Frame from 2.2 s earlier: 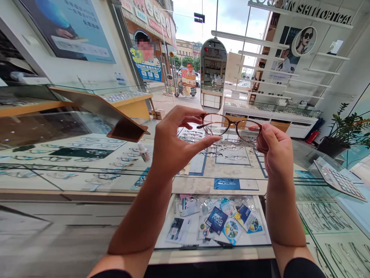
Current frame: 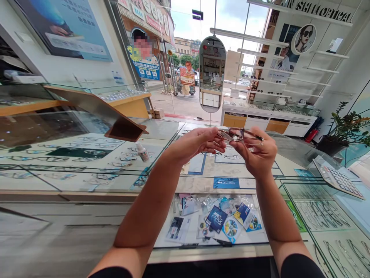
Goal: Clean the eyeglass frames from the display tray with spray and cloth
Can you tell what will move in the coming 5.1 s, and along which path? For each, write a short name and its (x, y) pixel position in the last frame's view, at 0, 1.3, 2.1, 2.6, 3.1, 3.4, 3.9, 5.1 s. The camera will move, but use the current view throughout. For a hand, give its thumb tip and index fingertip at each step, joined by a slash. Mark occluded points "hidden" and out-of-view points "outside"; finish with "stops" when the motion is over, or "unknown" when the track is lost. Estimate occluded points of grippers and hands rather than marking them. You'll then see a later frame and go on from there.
brown round eyeglasses: (240, 137) (232, 147) hidden hidden hidden hidden hidden hidden
thin silver eyeglasses: hidden hidden hidden hidden (231, 149) (227, 163) (227, 164) (219, 170)
left hand: (220, 129)/(223, 140) (204, 160)/(202, 161) (208, 155)/(194, 159) (210, 156)/(205, 158) (210, 156)/(206, 159) (209, 157)/(205, 159) (216, 159)/(211, 163) (220, 168)/(216, 172)
right hand: (229, 141)/(227, 134) (238, 154)/(237, 150) (236, 149)/(235, 147) (238, 147)/(234, 146) (235, 150)/(232, 148) (234, 162)/(229, 160) (231, 164)/(227, 162) (223, 174)/(219, 170)

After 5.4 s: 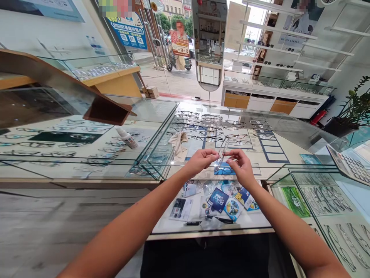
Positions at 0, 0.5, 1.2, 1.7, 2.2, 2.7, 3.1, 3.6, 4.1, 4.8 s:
thin silver eyeglasses: (222, 154) (222, 169) (226, 168) (226, 163) (224, 161) (225, 160) (236, 153) (229, 150) (225, 157) (219, 161)
left hand: (221, 156)/(218, 159) (202, 188)/(203, 186) (218, 160)/(196, 156) (220, 170)/(209, 166) (222, 161)/(217, 161) (219, 157)/(212, 157) (212, 149)/(206, 149) (214, 147)/(213, 150) (219, 156)/(217, 161) (217, 151)/(215, 154)
right hand: (226, 160)/(225, 155) (225, 171)/(223, 171) (230, 169)/(227, 168) (229, 162)/(227, 163) (227, 162)/(226, 163) (229, 160)/(227, 162) (244, 147)/(243, 151) (237, 152)/(237, 151) (232, 158)/(229, 157) (222, 168)/(223, 169)

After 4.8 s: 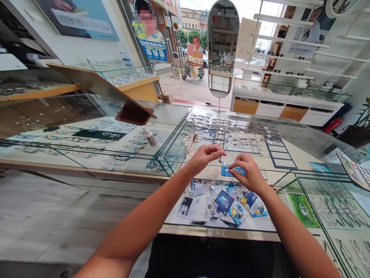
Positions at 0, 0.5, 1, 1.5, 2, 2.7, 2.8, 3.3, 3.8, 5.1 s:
thin silver eyeglasses: (226, 162) (241, 155) (246, 158) (240, 160) (232, 160) (236, 155) (237, 155) (248, 151) stops
small white spray bottle: (150, 136) (144, 131) (152, 126) (215, 153) (220, 155) (226, 163) (225, 161) (160, 131) (160, 135) (160, 135)
beige cleaning cloth: (190, 144) (190, 144) (190, 144) (190, 144) (190, 144) (190, 144) (190, 144) (190, 144) (190, 144) (213, 153)
left hand: (225, 152)/(223, 155) (157, 131)/(140, 124) (162, 123)/(153, 128) (211, 136)/(217, 156) (224, 147)/(219, 160) (234, 163)/(224, 167) (231, 158)/(222, 163) (167, 135)/(162, 130) (163, 130)/(147, 126) (214, 140)/(212, 147)
right hand: (229, 169)/(230, 170) (239, 159)/(241, 160) (245, 155)/(248, 157) (238, 156)/(239, 159) (233, 162)/(233, 163) (238, 157)/(236, 157) (238, 156)/(237, 157) (250, 149)/(248, 150) (252, 148)/(250, 149) (249, 150)/(248, 151)

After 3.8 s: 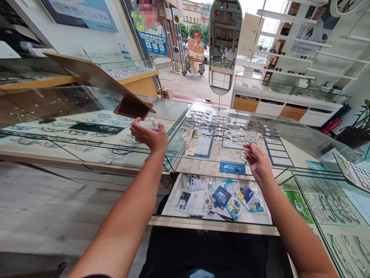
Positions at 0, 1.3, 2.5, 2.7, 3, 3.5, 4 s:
thin silver eyeglasses: (247, 148) (246, 150) (236, 153) (235, 153) (235, 152) (234, 151) (236, 149)
beige cleaning cloth: (190, 141) (212, 149) (234, 170) (233, 171) (234, 168) (232, 164) (233, 164)
left hand: (162, 125)/(145, 120) (213, 136)/(211, 143) (237, 161)/(231, 159) (236, 163)/(234, 167) (236, 164)/(236, 167) (237, 164)/(237, 159) (235, 160)/(237, 163)
right hand: (250, 145)/(248, 146) (248, 147)/(246, 148) (236, 153)/(237, 155) (235, 154)/(237, 156) (235, 155)/(236, 156) (231, 159)/(233, 153) (235, 156)/(234, 151)

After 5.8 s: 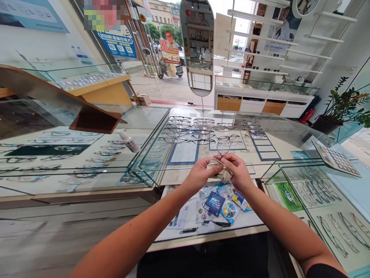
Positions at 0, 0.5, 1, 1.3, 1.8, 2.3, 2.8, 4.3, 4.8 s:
thin silver eyeglasses: (223, 155) (222, 157) (221, 158) (225, 154) (215, 159) (217, 167) (213, 167) (219, 163) (226, 154)
beige cleaning cloth: (221, 171) (218, 170) (217, 173) (217, 169) (211, 157) (211, 162) (210, 163) (212, 157) (224, 159)
left hand: (226, 166)/(222, 164) (224, 172)/(223, 171) (221, 164)/(218, 173) (215, 157)/(219, 166) (204, 146)/(212, 155) (216, 167)/(214, 161) (212, 155)/(210, 161) (205, 143)/(208, 151) (221, 156)/(216, 165)
right hand: (221, 160)/(222, 161) (222, 157)/(222, 160) (220, 161)/(221, 162) (226, 154)/(226, 158) (213, 168)/(216, 171) (216, 169)/(217, 173) (216, 167)/(215, 171) (224, 157)/(223, 161) (230, 153)/(229, 159)

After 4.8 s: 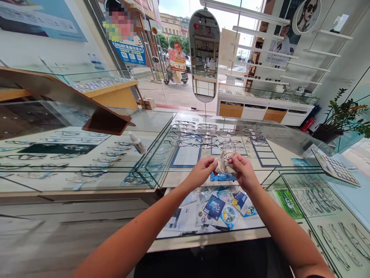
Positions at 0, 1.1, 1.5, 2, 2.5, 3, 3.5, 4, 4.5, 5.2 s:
thin silver eyeglasses: (228, 158) (224, 169) (224, 166) (221, 160) (218, 153) (207, 101) (211, 109) (212, 108) (211, 108) (215, 110)
beige cleaning cloth: (225, 163) (230, 177) (240, 160) (248, 152) (257, 141) (271, 125) (256, 142) (255, 145) (250, 137) (252, 145)
left hand: (223, 161)/(218, 169) (222, 170)/(218, 153) (220, 168)/(216, 156) (214, 163)/(215, 161) (215, 158)/(200, 147) (206, 111)/(169, 75) (207, 114)/(180, 87) (205, 115)/(183, 90) (207, 119)/(182, 90) (209, 121)/(184, 93)
right hand: (232, 158)/(230, 163) (225, 165)/(227, 172) (239, 150)/(240, 163) (208, 164)/(209, 171) (235, 134)/(248, 144) (270, 98)/(261, 113) (256, 110)/(244, 110) (254, 114)/(245, 123) (253, 107)/(240, 124) (252, 109)/(242, 134)

